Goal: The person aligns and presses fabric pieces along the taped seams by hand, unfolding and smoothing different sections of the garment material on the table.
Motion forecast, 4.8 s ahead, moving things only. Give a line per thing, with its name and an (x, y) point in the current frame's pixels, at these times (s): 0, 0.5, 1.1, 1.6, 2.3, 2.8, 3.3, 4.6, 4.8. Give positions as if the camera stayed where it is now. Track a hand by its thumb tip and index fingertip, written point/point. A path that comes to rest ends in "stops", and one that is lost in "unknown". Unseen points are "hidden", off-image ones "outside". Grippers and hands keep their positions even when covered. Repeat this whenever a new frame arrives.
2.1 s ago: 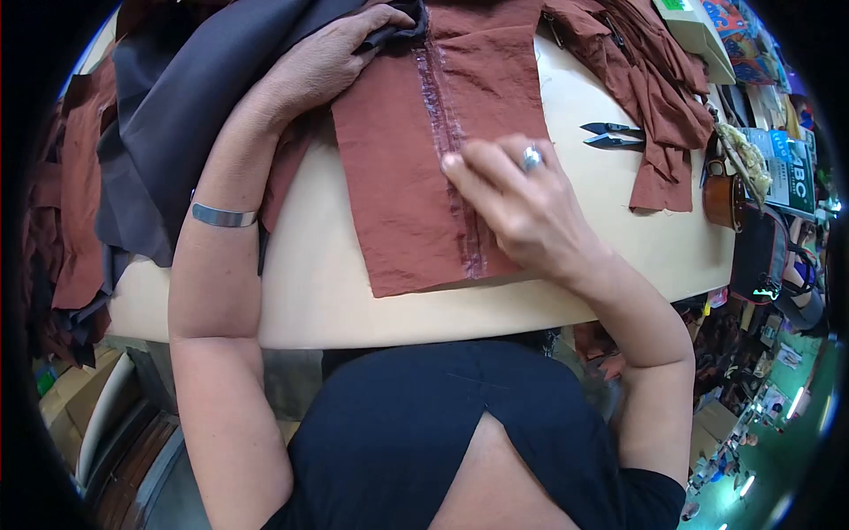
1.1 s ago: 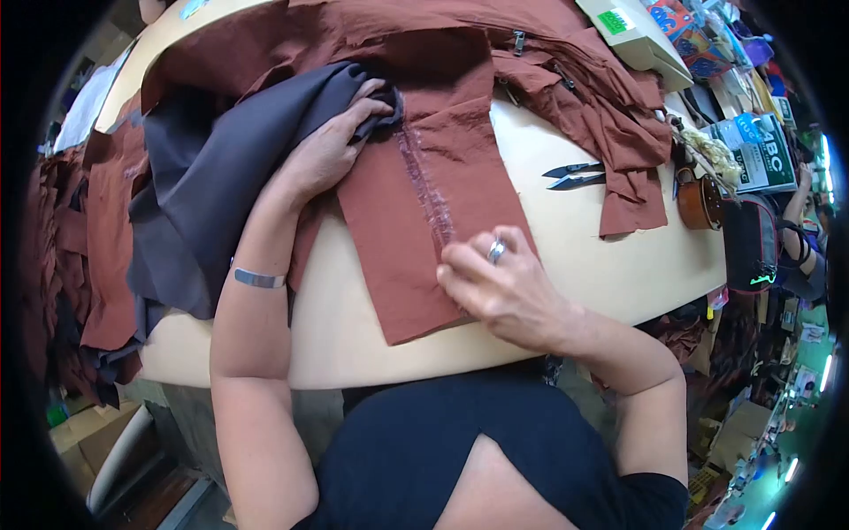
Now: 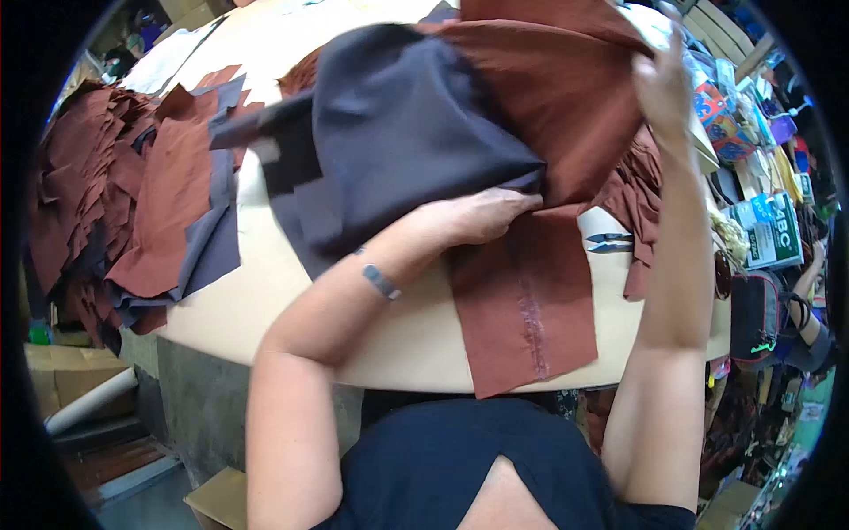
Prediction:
rust-brown garment piece with dark gray lining: (478, 159) (344, 187) (325, 192) (365, 211) (419, 231) (426, 239) (439, 228) (439, 234) (424, 231)
left hand: (504, 214)/(537, 203) (196, 154)/(213, 145) (311, 202)/(341, 183) (365, 194)/(353, 185) (287, 257)/(302, 252) (466, 292)/(471, 279) (460, 293)/(468, 278) (481, 287)/(494, 275) (479, 251)/(494, 217)
right hand: (637, 51)/(662, 13) (555, 324)/(591, 261) (481, 303)/(488, 225) (408, 265)/(440, 155) (560, 214)/(524, 155) (511, 212)/(506, 162) (713, 210)/(731, 188) (742, 265)/(747, 252) (743, 267)/(746, 260)

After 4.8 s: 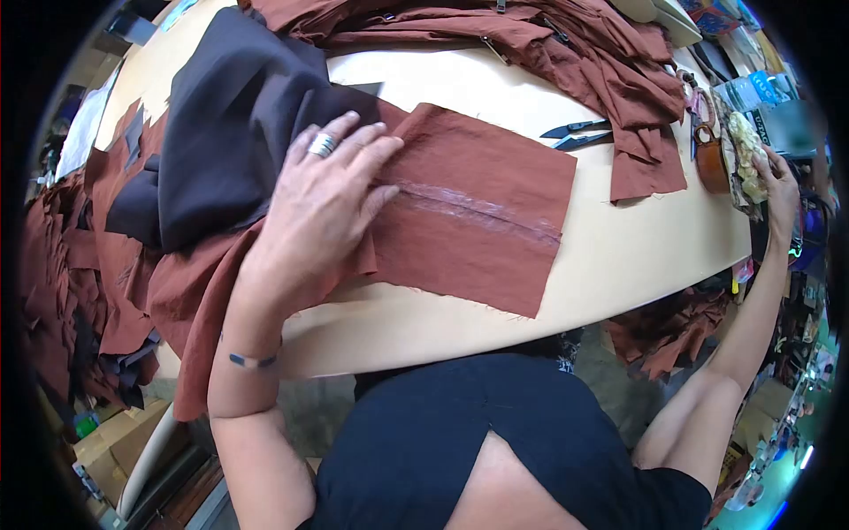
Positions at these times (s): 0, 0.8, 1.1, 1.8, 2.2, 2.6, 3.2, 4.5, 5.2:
rust-brown garment piece with dark gray lining: (305, 199) (303, 203) (309, 206) (316, 197) (307, 198) (307, 200) (308, 200) (320, 201) (323, 203)
left hand: (385, 194)/(392, 146) (349, 225)/(324, 144) (415, 226)/(430, 203) (423, 218)/(424, 193) (377, 215)/(371, 184) (378, 213)/(369, 188) (380, 215)/(373, 190) (418, 226)/(433, 213) (423, 219)/(431, 208)
right hand: (757, 155)/(759, 147) (758, 147)/(781, 141) (531, 142)/(525, 85) (465, 142)/(443, 82) (464, 137)/(441, 94) (460, 140)/(439, 100) (463, 139)/(442, 100) (463, 139)/(439, 100) (461, 145)/(431, 109)

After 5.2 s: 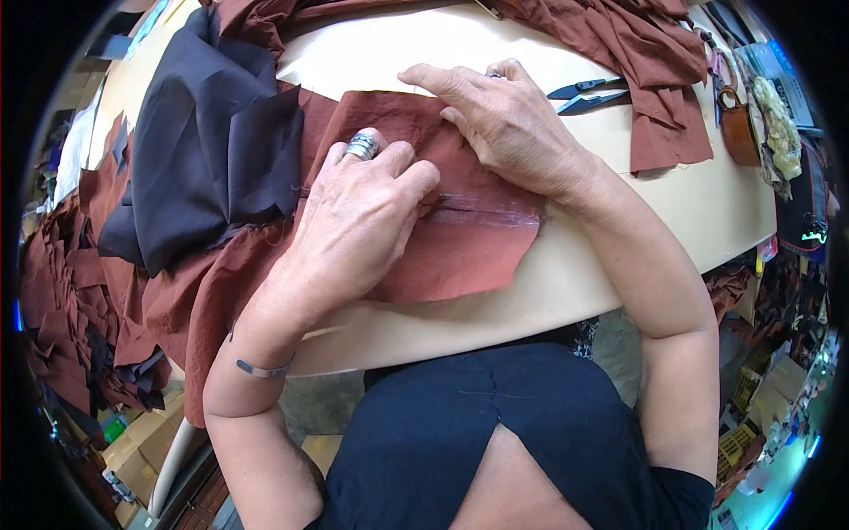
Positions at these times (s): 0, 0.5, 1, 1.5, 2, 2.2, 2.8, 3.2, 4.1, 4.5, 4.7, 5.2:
left hand: (410, 204)/(417, 190) (424, 204)/(430, 191) (447, 199)/(464, 189) (466, 203)/(485, 192) (471, 206)/(526, 194) (436, 203)/(470, 178) (412, 214)/(426, 196) (390, 198)/(399, 186) (366, 203)/(381, 189) (366, 202)/(375, 190) (363, 193)/(371, 183) (349, 204)/(360, 191)
right hand: (450, 114)/(407, 77) (450, 111)/(404, 79) (449, 107)/(409, 71) (445, 117)/(408, 79) (443, 123)/(407, 83) (451, 114)/(406, 82) (455, 113)/(410, 82) (458, 108)/(416, 76) (462, 107)/(427, 77) (465, 109)/(432, 76) (465, 108)/(432, 75) (467, 96)/(436, 73)

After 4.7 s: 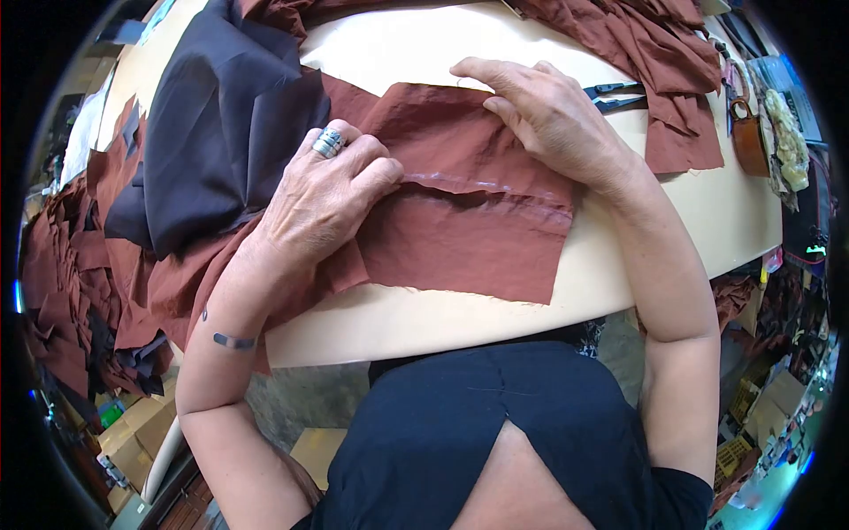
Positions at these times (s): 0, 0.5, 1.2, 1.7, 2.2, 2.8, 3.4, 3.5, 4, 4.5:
rust-brown garment piece with dark gray lining: (305, 179) (308, 180) (304, 186) (299, 186) (293, 180) (284, 174) (288, 172) (291, 169) stops
left hand: (382, 182)/(391, 173) (367, 192)/(380, 180) (353, 190)/(363, 180) (341, 193)/(352, 179) (321, 193)/(302, 140) (466, 235)/(476, 206) (457, 253)/(491, 228) (456, 258)/(491, 232) (463, 269)/(500, 254) (471, 268)/(508, 234)
right hand: (487, 104)/(457, 69) (490, 92)/(461, 67) (490, 95)/(463, 66) (490, 102)/(462, 69) (481, 109)/(451, 73) (467, 127)/(441, 88) (504, 158)/(474, 100) (508, 160)/(479, 102) stops

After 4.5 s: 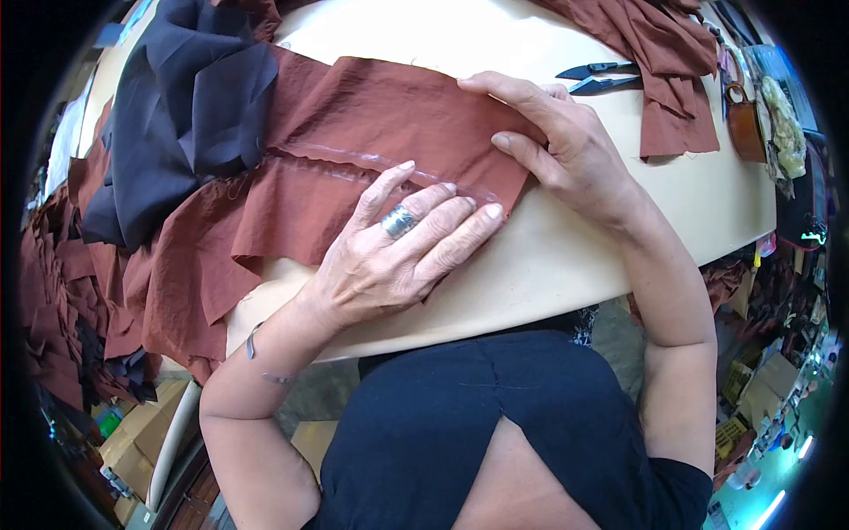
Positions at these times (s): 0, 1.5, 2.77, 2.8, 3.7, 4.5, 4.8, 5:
left hand: (458, 257)/(498, 220) (441, 271)/(469, 258) (420, 260)/(459, 234) (418, 259)/(460, 233) (415, 256)/(426, 248) (412, 258)/(437, 249) (390, 254)/(412, 217) (381, 243)/(403, 203)
right hand: (495, 137)/(468, 82) (479, 122)/(438, 78) (457, 107)/(420, 56) (457, 107)/(419, 57) (459, 109)/(418, 62) (466, 141)/(422, 52) (497, 199)/(421, 86) (451, 138)/(395, 44)

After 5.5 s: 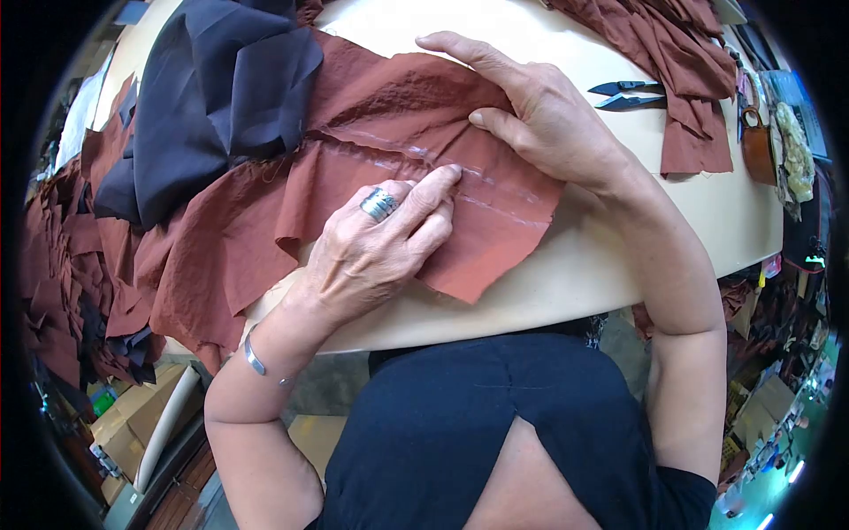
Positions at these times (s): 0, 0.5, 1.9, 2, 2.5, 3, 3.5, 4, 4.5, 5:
left hand: (421, 235)/(434, 209) (442, 246)/(467, 231) (421, 236)/(445, 215) (421, 236)/(445, 215) (419, 237)/(447, 213) (419, 238)/(447, 213) (444, 237)/(506, 195) (389, 228)/(415, 190) (400, 220)/(414, 196) (408, 237)/(435, 220)
right hand: (481, 113)/(427, 40) (478, 106)/(431, 45) (463, 124)/(417, 44) (474, 150)/(427, 49) (500, 185)/(443, 87) (515, 196)/(460, 88) (525, 117)/(482, 50) (456, 101)/(410, 21) (440, 99)/(392, 29) (453, 103)/(399, 38)

